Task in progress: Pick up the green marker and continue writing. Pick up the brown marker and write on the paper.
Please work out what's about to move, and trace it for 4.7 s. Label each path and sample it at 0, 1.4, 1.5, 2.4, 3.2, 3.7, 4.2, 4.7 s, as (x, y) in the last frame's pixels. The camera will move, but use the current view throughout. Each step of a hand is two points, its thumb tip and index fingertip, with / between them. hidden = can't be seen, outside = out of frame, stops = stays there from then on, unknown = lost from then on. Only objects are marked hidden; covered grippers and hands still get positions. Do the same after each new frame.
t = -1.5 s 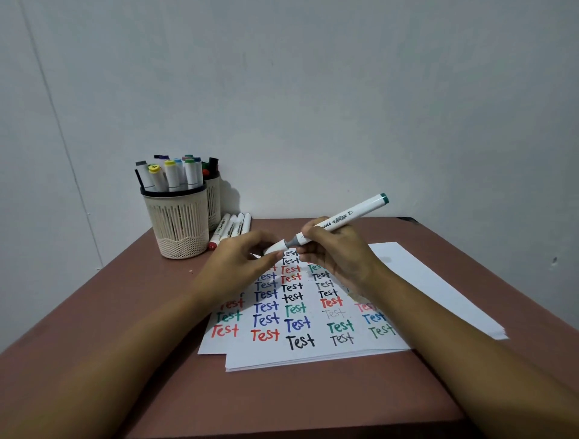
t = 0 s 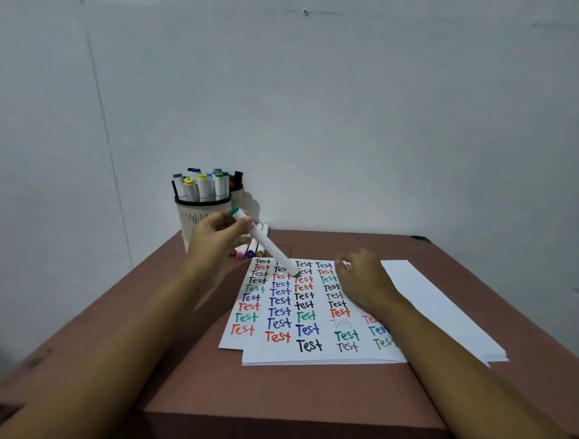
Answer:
white marker with green ends: (265, 242) (213, 179) hidden hidden hidden hidden hidden hidden
white marker with brown ends: (263, 237) (263, 237) (263, 237) (257, 233) (310, 244) (322, 249) (326, 247) (422, 239)
left hand: (250, 218)/(251, 215) (208, 180)/(202, 178) (209, 183)/(207, 175) (275, 277)/(272, 268) (280, 258)/(277, 240) (299, 262)/(297, 251) (301, 262)/(294, 247) (258, 245)/(269, 241)
right hand: (338, 257)/(335, 261) (325, 267)/(325, 261) (325, 267)/(326, 261) (258, 251)/(264, 249) (340, 240)/(335, 243) (307, 248)/(303, 253) (312, 244)/(307, 248) (373, 229)/(388, 241)

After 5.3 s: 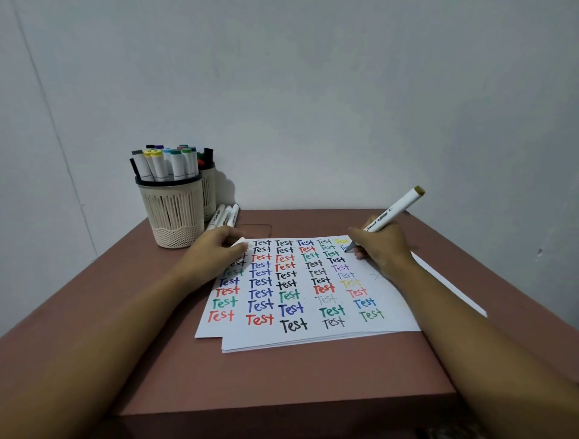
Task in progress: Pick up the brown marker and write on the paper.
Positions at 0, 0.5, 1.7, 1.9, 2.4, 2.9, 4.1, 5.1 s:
white marker with brown ends: (386, 217) (388, 217) (388, 215) (388, 213) (388, 214) (389, 213) (331, 222) (355, 212)
left hand: (248, 239)/(249, 232) (248, 241)/(249, 236) (249, 244)/(250, 238) (250, 244)/(249, 238) (250, 243)/(250, 239) (250, 244)/(251, 239) (297, 246)/(298, 245) (273, 234)/(275, 222)
right hand: (351, 234)/(363, 237) (356, 237)/(365, 237) (359, 234)/(367, 234) (359, 232)/(368, 232) (362, 231)/(370, 233) (364, 230)/(370, 232) (305, 194)/(302, 232) (329, 197)/(327, 216)

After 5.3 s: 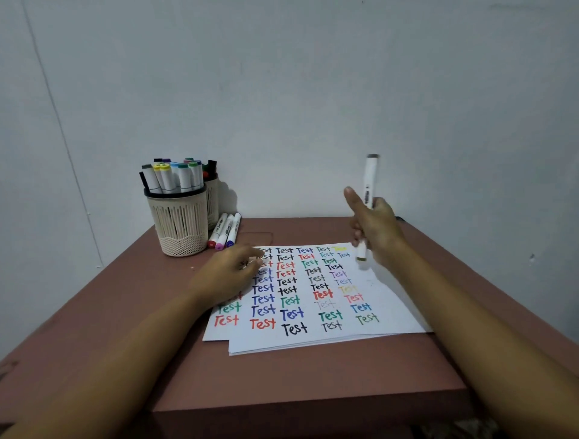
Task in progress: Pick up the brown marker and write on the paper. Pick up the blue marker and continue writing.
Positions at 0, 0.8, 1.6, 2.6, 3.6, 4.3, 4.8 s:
white marker with brown ends: (367, 206) (393, 235) (397, 245) stops
white marker with blue ends: (233, 230) (233, 230) (231, 229) (284, 219) (307, 231) (386, 218) (377, 226)
left hand: (261, 255)/(264, 247) (261, 263)/(267, 259) (270, 279)/(269, 256) (257, 251)/(253, 225) (285, 250)/(277, 243) (249, 246)/(256, 238) (252, 249)/(256, 245)
right hand: (346, 189)/(357, 207) (402, 238)/(401, 244) (237, 227)/(234, 233) (298, 202)/(294, 208) (291, 227)/(290, 235) (352, 220)/(361, 232) (352, 242)/(352, 241)

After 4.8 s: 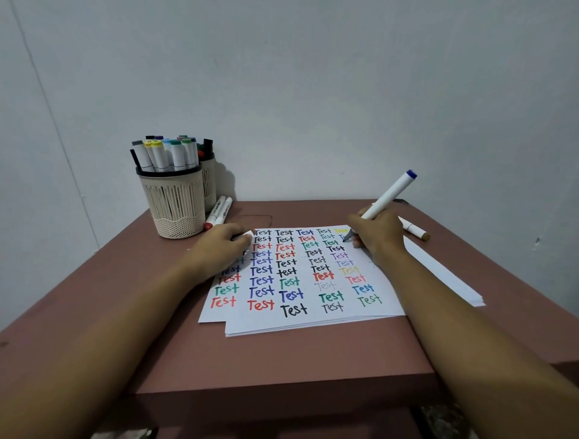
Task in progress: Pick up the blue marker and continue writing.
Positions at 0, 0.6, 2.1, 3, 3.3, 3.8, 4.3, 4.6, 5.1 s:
white marker with blue ends: (381, 205) (378, 202) (389, 202) (386, 193) (347, 195) (311, 211) (308, 214) (307, 214) (334, 192)
left hand: (250, 230)/(255, 227) (251, 232)/(257, 234) (251, 232)/(258, 230) (253, 233)/(256, 219) (264, 229)/(268, 218) (277, 230)/(280, 225) (276, 230)/(278, 233) (278, 226)/(279, 232) (261, 217)/(266, 211)
right hand: (354, 224)/(354, 222) (352, 221)/(356, 220) (364, 215)/(366, 218) (358, 180)/(358, 210) (322, 195)/(319, 212) (289, 211)/(288, 220) (286, 214)/(284, 222) (285, 213)/(282, 224) (320, 182)/(318, 198)

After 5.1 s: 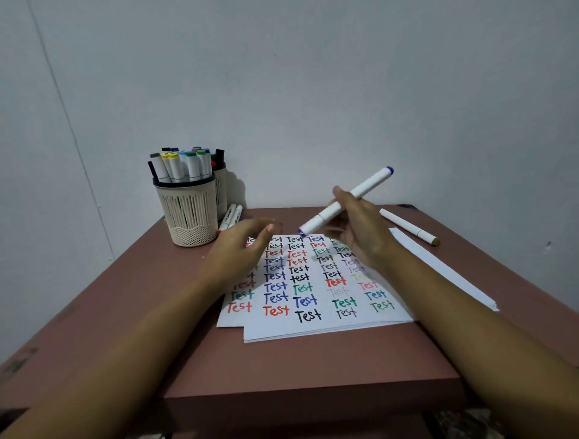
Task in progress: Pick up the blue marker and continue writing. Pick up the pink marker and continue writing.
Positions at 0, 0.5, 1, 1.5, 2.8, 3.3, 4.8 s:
white marker with blue ends: (346, 201) (394, 201) (399, 221) hidden (417, 229) stops
white marker with pink ends: (235, 217) (235, 217) (235, 217) (235, 217) (284, 197) (334, 216) (407, 208)
left hand: (274, 225)/(278, 219) (265, 250)/(271, 245) (266, 253)/(271, 246) (248, 258)/(239, 263) (233, 251)/(237, 242) (302, 236)/(300, 215) (278, 232)/(287, 230)
right hand: (331, 190)/(330, 206) (388, 209)/(398, 211) (407, 221)/(413, 218) (339, 180)/(341, 176) (274, 179)/(278, 197) (357, 194)/(336, 210) (365, 200)/(373, 215)

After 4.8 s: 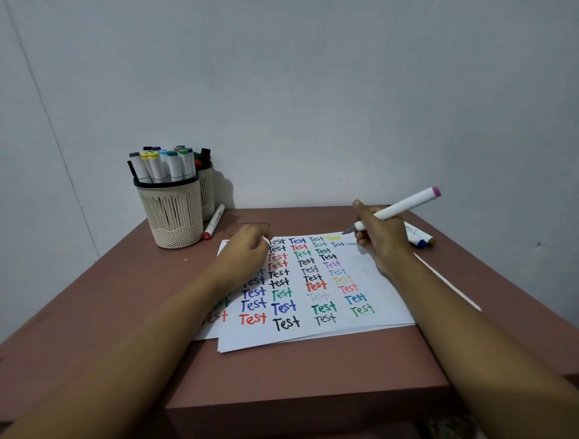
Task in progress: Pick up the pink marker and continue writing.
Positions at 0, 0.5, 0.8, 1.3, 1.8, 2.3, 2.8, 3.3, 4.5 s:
white marker with pink ends: (393, 210) (377, 216) (376, 215) (375, 214) (377, 213) (379, 213) (380, 213) (382, 211) (352, 213)
left hand: (263, 234)/(273, 232) (271, 242)/(273, 233) (275, 246)/(276, 241) (275, 246)/(276, 240) (275, 246)/(277, 240) (276, 246)/(278, 240) (275, 247)/(277, 241) (276, 247)/(277, 241) (298, 239)/(300, 233)
right hand: (352, 202)/(360, 217) (345, 231)/(351, 230) (346, 233)/(350, 230) (345, 232)/(353, 231) (350, 232)/(355, 230) (352, 230)/(355, 228) (353, 231)/(356, 230) (357, 227)/(360, 227) (305, 216)/(316, 227)

